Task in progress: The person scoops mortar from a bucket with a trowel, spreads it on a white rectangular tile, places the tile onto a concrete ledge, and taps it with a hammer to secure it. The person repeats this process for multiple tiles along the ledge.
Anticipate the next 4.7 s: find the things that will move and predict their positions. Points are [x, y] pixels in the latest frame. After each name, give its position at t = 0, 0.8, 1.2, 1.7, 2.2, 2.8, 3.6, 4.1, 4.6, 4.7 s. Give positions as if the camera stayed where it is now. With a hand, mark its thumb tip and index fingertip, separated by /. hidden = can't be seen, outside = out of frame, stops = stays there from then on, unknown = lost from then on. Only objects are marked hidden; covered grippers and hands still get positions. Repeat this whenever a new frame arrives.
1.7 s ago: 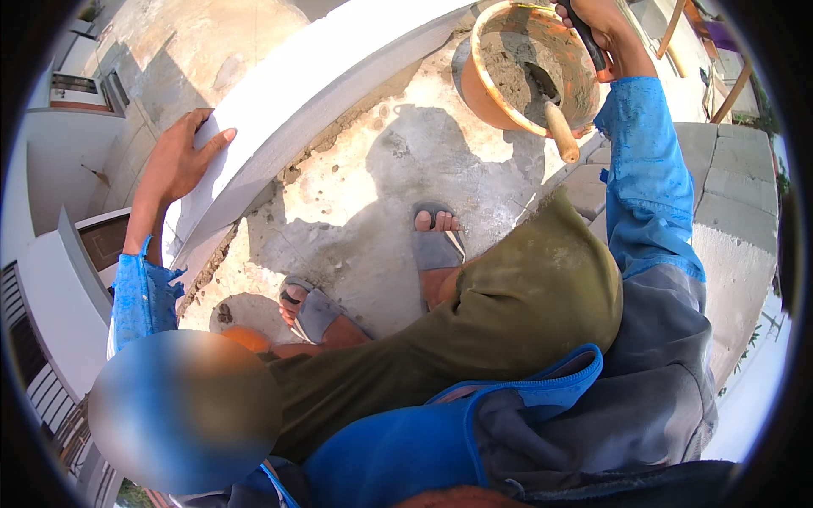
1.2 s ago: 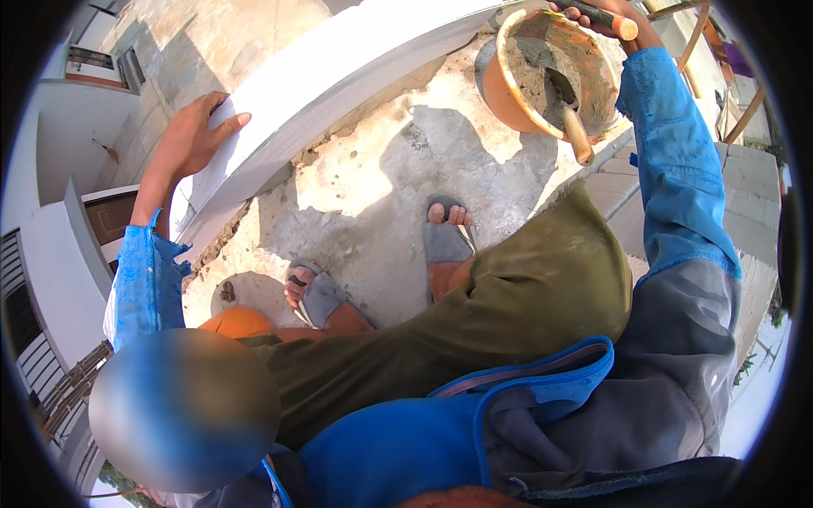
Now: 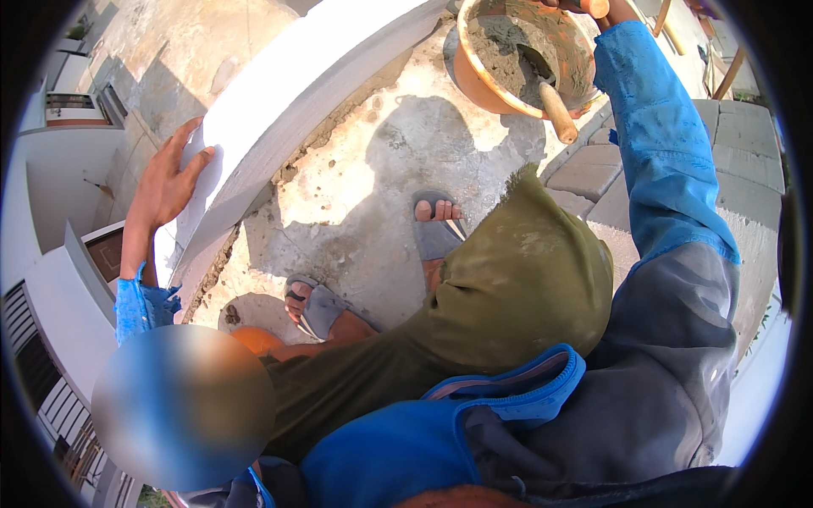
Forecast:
hammer with orange and black handle: [574, 5] [176, 194] [165, 170] [173, 209] [175, 221] [198, 206] [280, 213] [376, 213] stops
white rectangular block: [299, 91] [302, 78] [298, 78] [287, 79] [290, 90] [308, 81] [308, 82] [293, 99] [304, 68] [313, 85]
left hand: [206, 152]/[198, 122] [182, 199]/[180, 170] [185, 206]/[187, 169] [183, 215]/[186, 180] [177, 220]/[182, 185] [176, 208]/[181, 183] [182, 203]/[187, 174] [205, 146]/[203, 124] [350, 46]/outside [360, 53]/outside
right hand: outside [275, 148]/[209, 159] [253, 148]/[201, 150] [246, 165]/[197, 178] [250, 177]/[203, 195] [284, 170]/[232, 179] [342, 189]/[314, 179] [404, 215]/[400, 200] [391, 217]/[393, 195] [393, 209]/[397, 189]

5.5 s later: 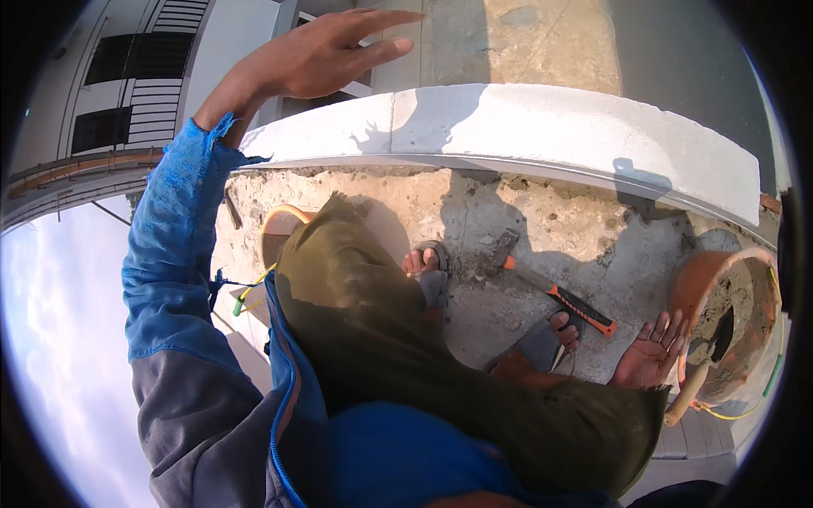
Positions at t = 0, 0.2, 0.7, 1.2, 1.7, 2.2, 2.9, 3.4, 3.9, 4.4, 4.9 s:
white rectangular block: [591, 137] [591, 137] [591, 137] [591, 137] [604, 160] [600, 153] [598, 156] [594, 161] [609, 164] [598, 184] [588, 185]
left hand: [394, 58]/[406, 23] [310, 83]/[320, 55] [611, 161]/[638, 89] [415, 180]/[464, 85] [377, 179]/[424, 103] [371, 174]/[424, 102] [375, 174]/[423, 104] [374, 173]/[422, 107] [365, 162]/[419, 108] [350, 146]/[412, 110] [378, 114]/[436, 82]
right hand: [680, 345]/[682, 318] [686, 318]/[687, 293] [647, 283]/[654, 263] [752, 244]/[756, 156] [753, 225]/[749, 154] [755, 224]/[750, 156] [750, 242]/[745, 158] [746, 238]/[745, 161] [746, 249]/[755, 163] [770, 262]/[775, 176] [751, 287]/[746, 179]

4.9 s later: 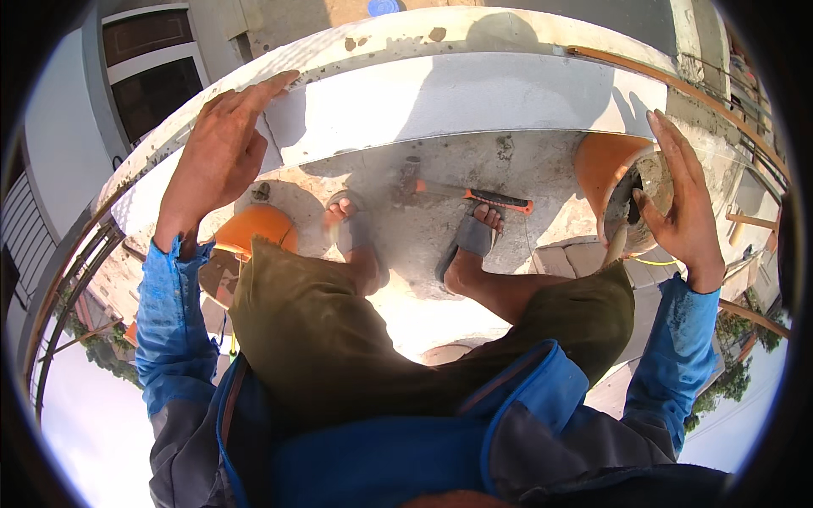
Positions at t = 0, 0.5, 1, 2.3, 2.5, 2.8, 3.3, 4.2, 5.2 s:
white rectangular block: [470, 94] [489, 91] [545, 80] [550, 77] [555, 74] [566, 43] hidden [408, 272] [348, 242]
trowel with wooden handle: [629, 218] [629, 218] [629, 218] [629, 218] [629, 218] [629, 218] [629, 218] [651, 188] [610, 213]
left hand: [243, 136]/[291, 77] [325, 98]/[337, 62] [467, 114]/[535, 68] [505, 108]/[558, 38] [515, 96]/[572, 22] [564, 56]/outside unknown
right hand: [654, 196]/[652, 119] [528, 255]/[533, 202] [415, 347]/[424, 309] [410, 325]/[421, 289] [403, 322]/[416, 286] [391, 319]/[405, 286] [582, 270]/[593, 263] [632, 219]/[641, 209] [614, 230]/[618, 226]

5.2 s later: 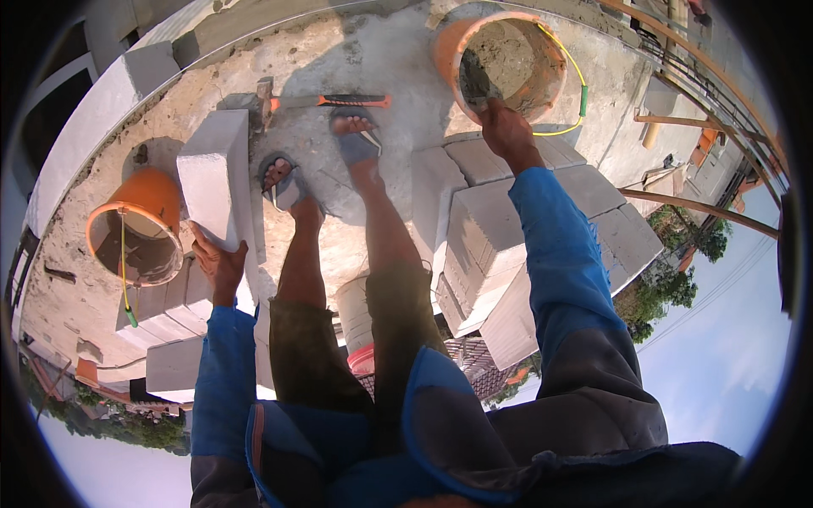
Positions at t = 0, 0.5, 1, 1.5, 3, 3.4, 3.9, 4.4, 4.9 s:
trowel with wooden handle: [479, 95] [506, 128] [511, 5] outside [381, 35] [329, 61] [500, 96] [504, 117] [492, 32]
left hand: [242, 242]/[189, 222] [241, 237]/[188, 218] [241, 221]/[187, 220] stops
right hand: [487, 111]/[493, 109] [519, 120]/[508, 126] [546, 22]/[532, 21] outside [389, 31]/[377, 40] [331, 71]/[329, 84] [504, 117]/[510, 110] [519, 131]/[508, 129] [527, 60]/[515, 49]

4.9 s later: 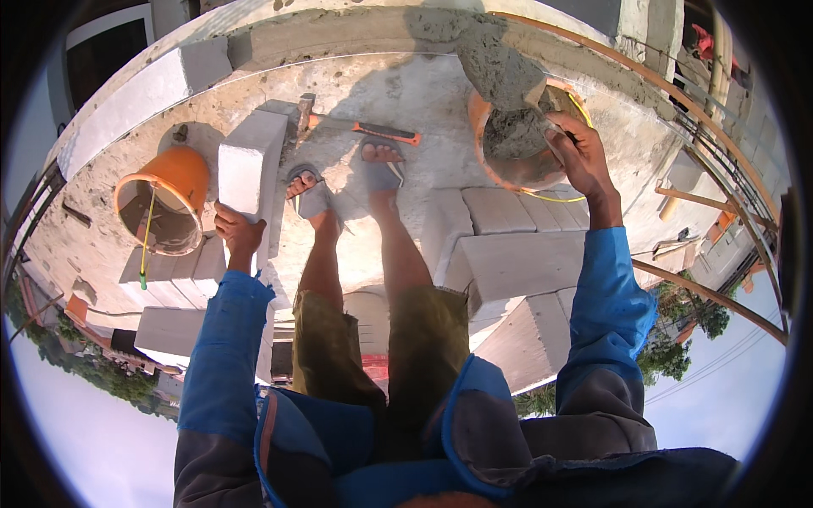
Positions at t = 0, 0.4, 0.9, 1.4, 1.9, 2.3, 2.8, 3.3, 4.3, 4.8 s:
white rectangular block: [252, 165] [254, 164] [252, 167] [261, 159] [220, 263] [224, 358] [249, 350] [248, 332] [255, 327] [250, 333]
trowel with wooden handle: [523, 99] [575, 69] [581, 145] [534, 166] [534, 166] [534, 166] [534, 166] [534, 166] [591, 174] [489, 167]
left hand: [264, 220]/[214, 204] [264, 220]/[214, 203] [260, 223]/[213, 204] [272, 203]/[220, 183] [259, 269]/[212, 240] [261, 393]/[213, 394] [277, 400]/[233, 400] [267, 400]/[220, 399] stops
right hand: [549, 134]/[540, 120] [580, 77]/[581, 60] [574, 175]/[581, 163] [421, 201]/[420, 182] [303, 205]/[307, 199] [236, 299]/[229, 291] [351, 251]/[352, 233] [265, 299]/[268, 287] [556, 185]/[553, 183] [486, 178]/[492, 180]

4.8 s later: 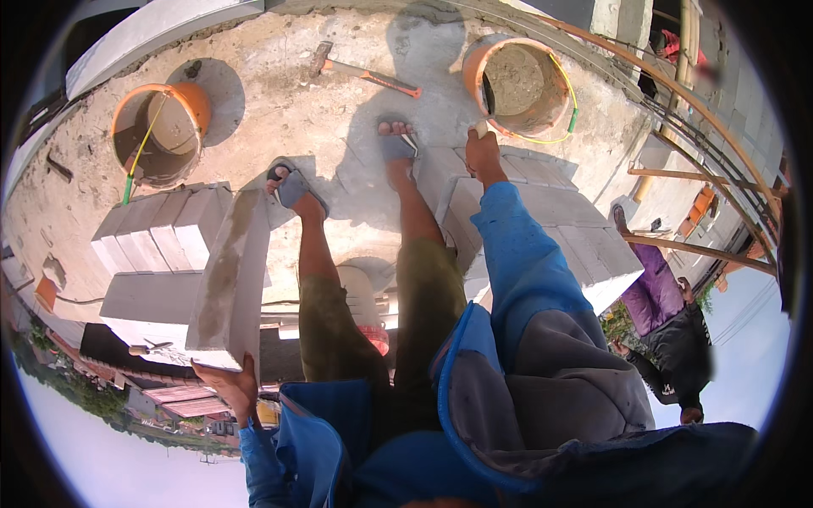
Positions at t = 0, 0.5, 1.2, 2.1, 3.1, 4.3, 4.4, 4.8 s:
white rectangular block: [232, 279] [226, 285] [214, 295] [216, 303] [218, 316] [233, 313] [236, 313] [246, 317]
trowel with wooden handle: [486, 112] [457, 125] [152, 103] [188, 154] [230, 309] [180, 127] [188, 134] [204, 120]
left hand: [244, 357]/[190, 355] [238, 360]/[186, 358] [260, 357]/[203, 355] [255, 361]/[209, 367] [253, 370]/[210, 369] [267, 379]/[232, 380] [268, 380]/[235, 380] [277, 386]/[242, 384]
right hand: [484, 120]/[488, 128] [419, 147]/[437, 149] [175, 107]/[179, 86] [192, 168]/[202, 155] [251, 302]/[236, 290] [197, 127]/[194, 118] [197, 130]/[199, 122] [206, 117]/[210, 107]

